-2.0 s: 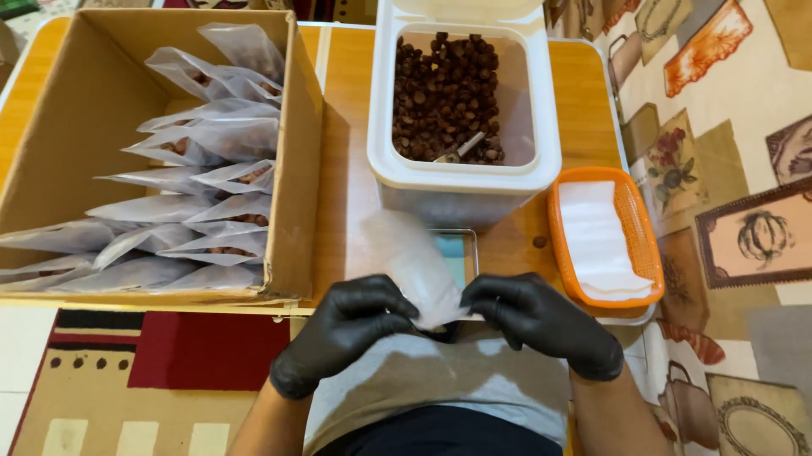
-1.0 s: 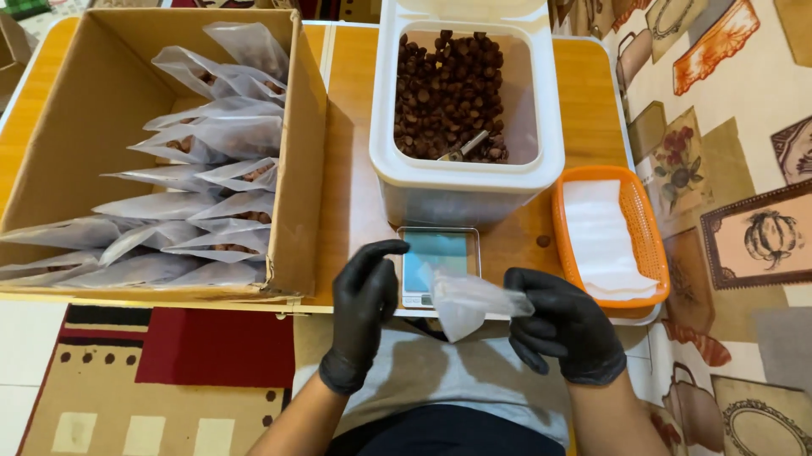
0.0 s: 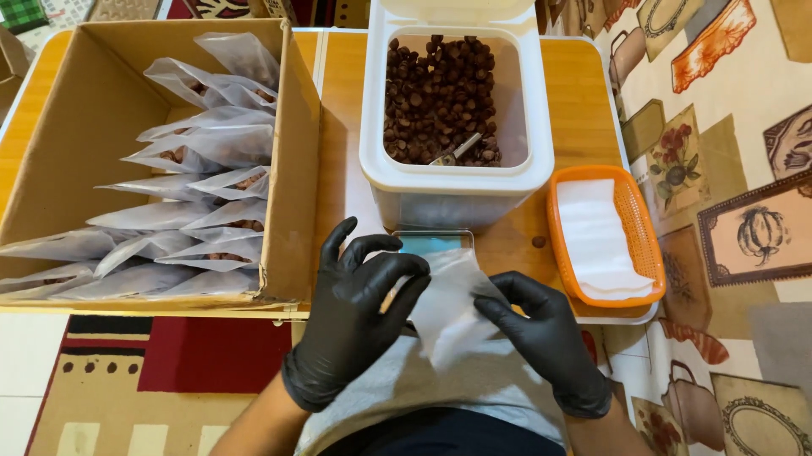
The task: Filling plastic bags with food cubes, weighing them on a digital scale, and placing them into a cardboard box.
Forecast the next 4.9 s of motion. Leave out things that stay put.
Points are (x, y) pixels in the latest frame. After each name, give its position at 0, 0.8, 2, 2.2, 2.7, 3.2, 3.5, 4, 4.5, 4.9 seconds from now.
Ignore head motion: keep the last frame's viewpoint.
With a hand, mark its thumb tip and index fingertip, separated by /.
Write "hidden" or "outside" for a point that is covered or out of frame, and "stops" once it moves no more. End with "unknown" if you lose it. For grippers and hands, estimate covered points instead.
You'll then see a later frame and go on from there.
translucent plastic bag: (450, 304) (437, 377) (426, 243) (428, 249) (429, 253) (422, 257) (420, 256) (433, 256) stops
left hand: (423, 274)/(419, 276) (444, 312)/(425, 304) (400, 274)/(390, 263) (389, 276)/(388, 269) (396, 295)/(395, 289) (404, 300)/(405, 299) (403, 299)/(403, 299) (412, 296)/(402, 283) (406, 292)/(399, 294) (396, 294)/(400, 292)
right hand: (476, 305)/(477, 295) (477, 329)/(479, 325) (485, 282)/(468, 271) (470, 284)/(462, 271) (455, 300)/(483, 283) (463, 284)/(473, 269) (473, 273)/(481, 264) (483, 281)/(474, 270) (480, 276)/(489, 288) (477, 285)/(485, 281)

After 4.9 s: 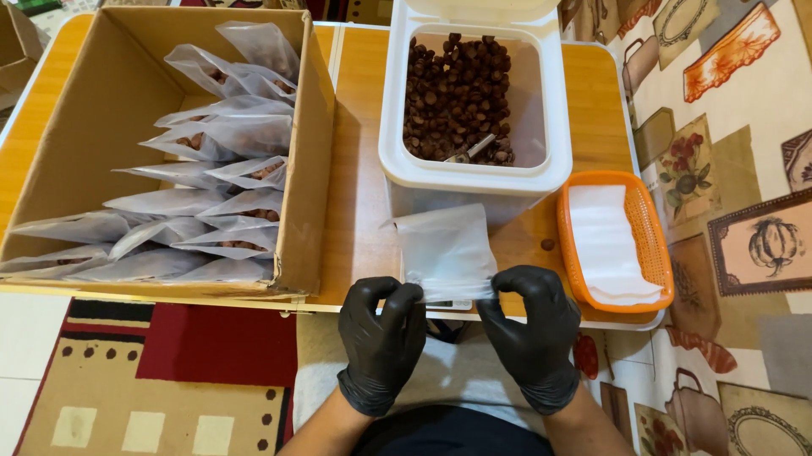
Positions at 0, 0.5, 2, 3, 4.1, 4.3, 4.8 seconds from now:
translucent plastic bag: (447, 253) (443, 256) (452, 258) (450, 251) (465, 280) (456, 277) (457, 282)
left hand: (408, 290)/(412, 288) (419, 297)/(415, 295) (411, 297)/(414, 299) (408, 285)/(410, 286) (443, 273)/(435, 278) (447, 286)/(439, 292) (438, 296)/(429, 301)
right hand: (488, 284)/(498, 279) (486, 282)/(503, 285) (505, 283)/(508, 294) (498, 272)/(513, 280) (499, 307)/(473, 295) (497, 319)/(474, 308) (490, 332)/(473, 317)

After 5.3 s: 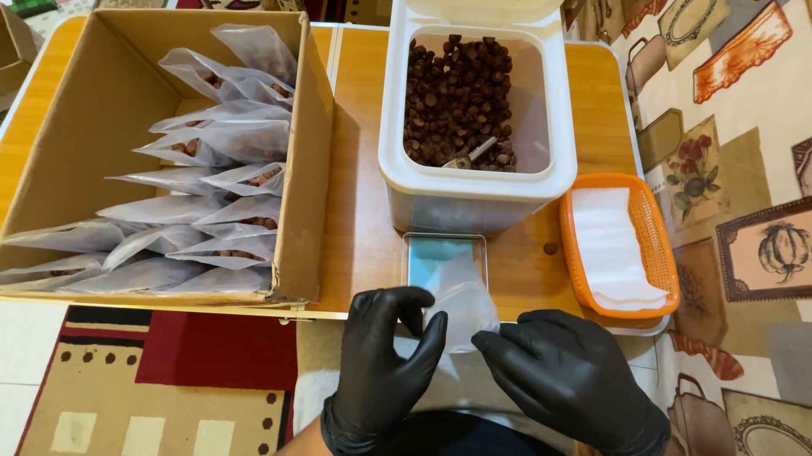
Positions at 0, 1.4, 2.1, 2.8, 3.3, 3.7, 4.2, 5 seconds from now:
translucent plastic bag: (462, 304) (484, 294) (467, 324) (459, 313) (425, 258) (419, 236) (426, 225) (432, 215)
metal scoop: (464, 161) (464, 161) (464, 161) (464, 161) (464, 161) (450, 171) (456, 144) (484, 165)
left hand: (439, 316)/(430, 307) (389, 273)/(419, 290) (419, 289)/(415, 314) (450, 363)/(462, 269) (432, 297)/(421, 223) (428, 274)/(411, 191) (431, 259)/(419, 187) (445, 248)/(419, 183)
right hand: (494, 352)/(484, 338) (542, 328)/(532, 320) (515, 398)/(497, 374) (503, 340)/(486, 332) (497, 144)/(460, 138) (519, 174)/(490, 180) (480, 140)/(492, 129) (507, 144)/(516, 147)

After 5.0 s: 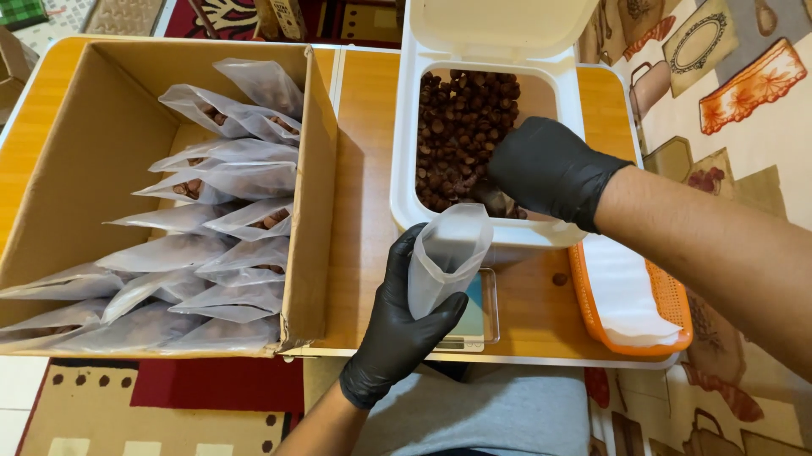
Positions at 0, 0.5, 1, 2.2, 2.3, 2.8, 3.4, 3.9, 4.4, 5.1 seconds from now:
translucent plastic bag: (447, 262) (449, 259) (452, 257) (444, 258) (434, 267) (427, 308) (436, 304) (438, 313) (441, 319) (430, 285)
metal scoop: (495, 200) (471, 197) (486, 197) (450, 194) (451, 191) (464, 167) (471, 192) (461, 238) (455, 260) (479, 131)
left hand: (461, 297)/(433, 228) (465, 294)/(434, 227) (467, 290)/(433, 226) (462, 295)/(431, 227) (452, 307)/(426, 241) (422, 330)/(433, 279) (420, 316)/(449, 285) (427, 314)/(451, 294) (430, 314)/(451, 286) (440, 311)/(417, 237)
right hand: (517, 176)/(526, 180) (515, 180)/(502, 186) (514, 196)/(503, 193) (457, 186)/(483, 192) (459, 176)/(487, 186) (476, 137)/(479, 130) (492, 142)/(484, 140) (494, 189)/(473, 201) (487, 159)/(497, 207) (528, 115)/(545, 121)

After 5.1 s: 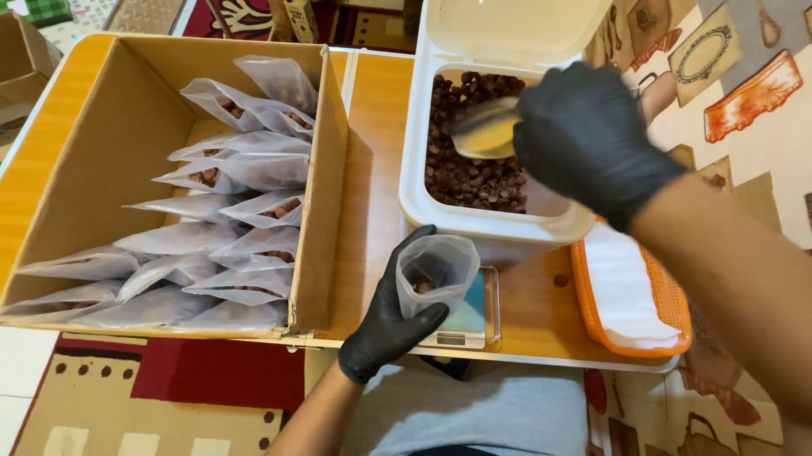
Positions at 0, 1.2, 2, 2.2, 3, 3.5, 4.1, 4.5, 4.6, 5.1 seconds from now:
translucent plastic bag: (436, 279) (460, 281) (462, 275) (463, 273) (452, 279) (442, 300) (445, 302) (447, 317) (453, 322) (459, 330)
metal scoop: (488, 130) (448, 176) (451, 195) (451, 201) (467, 181) (477, 162) (479, 160) (484, 228) (481, 242) (479, 276)
left hand: (446, 304)/(425, 232) (470, 312)/(443, 227) (468, 302)/(446, 224) (468, 300)/(446, 222) (457, 310)/(442, 230) (435, 307)/(446, 257) (433, 302)/(457, 263) (438, 310)/(475, 278) (441, 311)/(477, 276) (446, 309)/(472, 268)
right hand: (536, 117)/(553, 123) (481, 172)/(444, 183) (480, 201)/(485, 205) (465, 205)/(479, 210) (487, 156)/(468, 154) (506, 127)/(478, 121) (513, 120)/(481, 119) (515, 192)/(485, 187) (513, 208)/(492, 212) (528, 200)/(517, 239)

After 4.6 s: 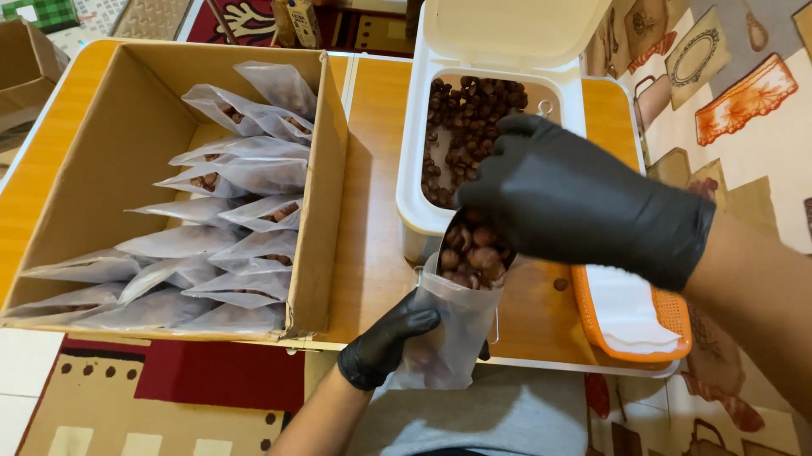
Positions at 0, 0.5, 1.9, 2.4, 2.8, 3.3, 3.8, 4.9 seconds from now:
translucent plastic bag: (448, 327) (455, 335) (438, 293) (459, 296) (458, 289) (447, 300) (435, 303) (430, 299)
metal scoop: (476, 248) (471, 282) (496, 149) (456, 149) (453, 199) (457, 191) (465, 158) (462, 189)
left hand: (435, 316)/(473, 281) (440, 314)/(468, 273) (424, 315)/(443, 251) (442, 325)/(460, 247) (446, 312)/(459, 249) (428, 309)/(452, 253) (411, 300)/(451, 266) (409, 295)/(440, 263)
right hand: (507, 215)/(486, 218) (519, 207)/(508, 246) (543, 89)/(534, 111) (478, 128)/(483, 135) (477, 188)/(479, 192) (476, 169)/(469, 175) (488, 128)/(494, 130) (467, 169)/(477, 175)

